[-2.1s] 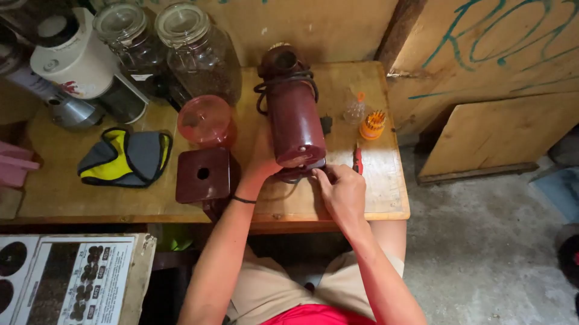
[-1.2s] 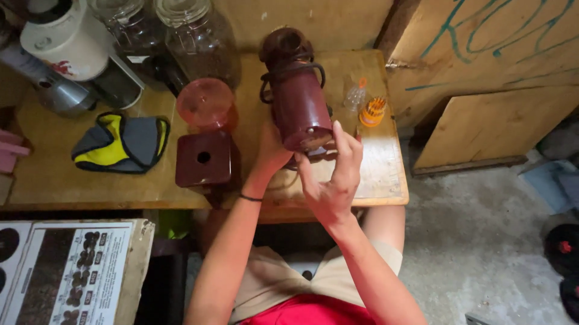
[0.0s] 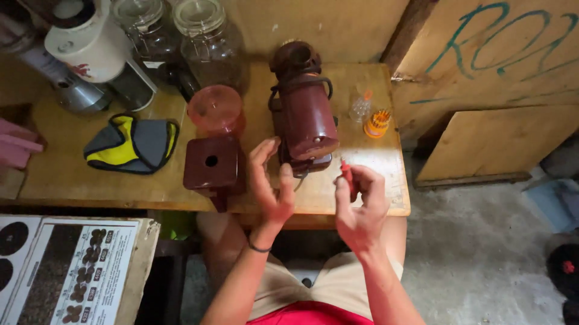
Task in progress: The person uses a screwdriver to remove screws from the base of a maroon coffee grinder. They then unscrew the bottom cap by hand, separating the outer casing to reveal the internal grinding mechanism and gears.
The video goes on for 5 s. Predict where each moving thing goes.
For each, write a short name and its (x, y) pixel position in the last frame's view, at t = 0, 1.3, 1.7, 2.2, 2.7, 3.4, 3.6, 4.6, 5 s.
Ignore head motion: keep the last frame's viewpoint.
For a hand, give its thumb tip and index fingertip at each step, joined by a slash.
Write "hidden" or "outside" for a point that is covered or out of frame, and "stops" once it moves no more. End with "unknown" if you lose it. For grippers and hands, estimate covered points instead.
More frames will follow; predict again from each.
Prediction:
maroon coffee grinder: (303, 108) (311, 104) (311, 102) (315, 98) (317, 99) (316, 102) (315, 100) stops
red-handled screwdriver: (347, 176) (352, 164) (349, 158) (349, 155) (352, 159) (353, 166) (350, 161) (353, 167) (355, 165)
left hand: (286, 165)/(272, 143) (317, 152)/(308, 140) (337, 158)/(346, 110) (336, 149)/(349, 113) (335, 149)/(349, 114) (338, 149)/(350, 115) (338, 146)/(348, 116) (340, 142)/(339, 119) (340, 142)/(333, 112)
right hand: (341, 178)/(350, 168) (345, 154)/(339, 162) (350, 153)/(352, 177) (343, 150)/(339, 177) (340, 156)/(348, 181) (347, 155)/(355, 159) (341, 161)/(343, 155) (348, 160)/(368, 157) (359, 155)/(371, 144)

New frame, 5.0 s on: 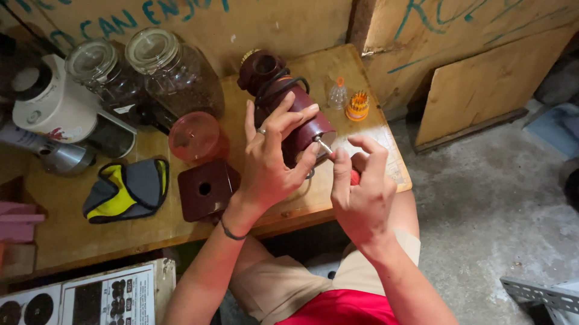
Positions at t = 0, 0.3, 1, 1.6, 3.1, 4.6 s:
red-handled screwdriver: (341, 163) (340, 164) (338, 168) (333, 180) (327, 173) (331, 178)
left hand: (320, 144)/(305, 117) (321, 144)/(305, 119) (320, 144)/(310, 116) (314, 156)/(305, 122) (319, 155)/(316, 125) (321, 154)/(321, 142)
right hand: (342, 152)/(350, 138) (336, 157)/(347, 147) (329, 165)/(338, 159) (324, 174)/(329, 168) (319, 171)/(330, 175) (326, 175)/(331, 174)

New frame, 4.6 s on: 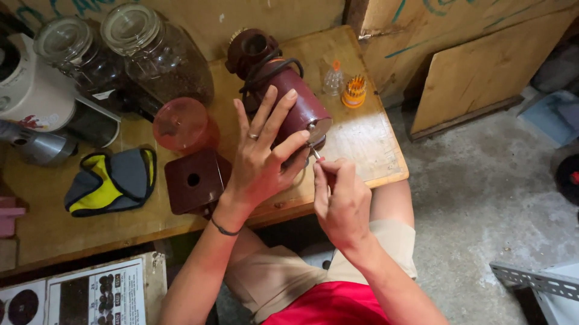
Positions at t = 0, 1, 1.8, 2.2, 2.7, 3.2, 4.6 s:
right hand: (318, 165)/(323, 164) (319, 165)/(332, 161) (322, 156)/(307, 174) (333, 158)/(333, 159) (320, 164)/(328, 159) (318, 168)/(323, 162) (329, 166)/(335, 157)

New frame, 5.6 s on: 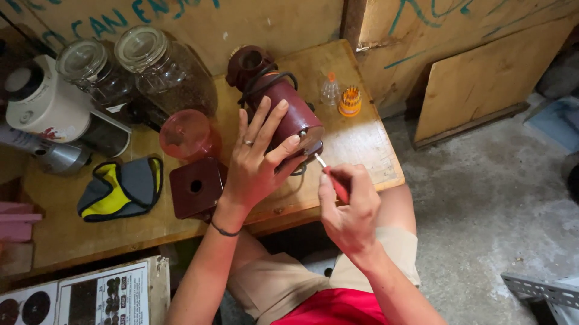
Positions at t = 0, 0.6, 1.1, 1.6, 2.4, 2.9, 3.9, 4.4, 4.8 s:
red-handled screwdriver: (334, 181) (328, 163) (330, 160) (332, 162) (331, 161) (335, 164) (361, 146) (354, 138) (355, 138)
right hand: (325, 173)/(330, 169) (317, 156)/(325, 146) (326, 154)/(334, 150) (321, 159)/(341, 144) (317, 157)/(339, 147) (325, 157)/(338, 146) (360, 151)/(362, 142) (350, 146)/(359, 135) (345, 135)/(346, 132)

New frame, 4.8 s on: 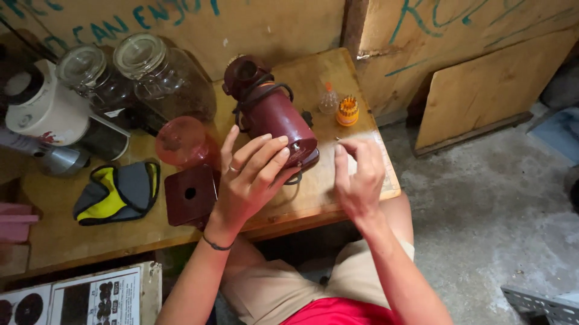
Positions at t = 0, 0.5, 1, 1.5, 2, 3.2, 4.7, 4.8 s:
long metal screw: (297, 146) (296, 145) (294, 144) (294, 146) (294, 145) (301, 154) (327, 180) (332, 183)
left hand: (298, 163)/(290, 149) (287, 166)/(282, 150) (285, 165)/(282, 152) (287, 167)/(282, 154) (286, 167)/(282, 153) (287, 166)/(282, 153) (286, 166)/(279, 159) (286, 166)/(280, 159)
right hand: (339, 146)/(340, 144) (291, 146)/(301, 144) (293, 145)/(301, 142) (294, 147)/(299, 143) (293, 146)/(297, 143) (305, 163)/(311, 160) (351, 218)/(359, 214) (359, 222)/(367, 218)

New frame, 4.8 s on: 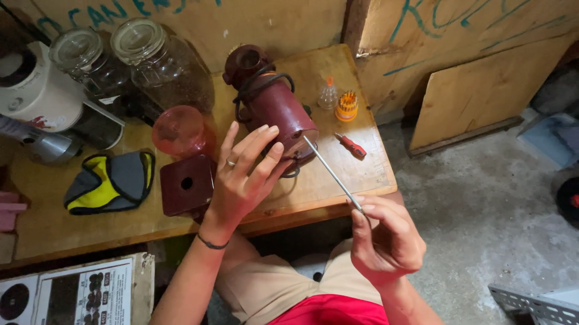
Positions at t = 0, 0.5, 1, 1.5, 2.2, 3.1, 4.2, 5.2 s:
long metal screw: (333, 173) (338, 154) (333, 139) (327, 140) hidden hidden hidden (321, 161)
long metal screw: (297, 158) (297, 158) (297, 158) (297, 158) (298, 162) (297, 161) (296, 160) (317, 176)
right hand: (359, 212)/(367, 208) (346, 167)/(347, 166) (338, 160)/(345, 158) (330, 165)/(339, 158) (301, 163)/(306, 158) (300, 156)/(301, 156) (298, 161)/(302, 157) (333, 198)/(337, 199)

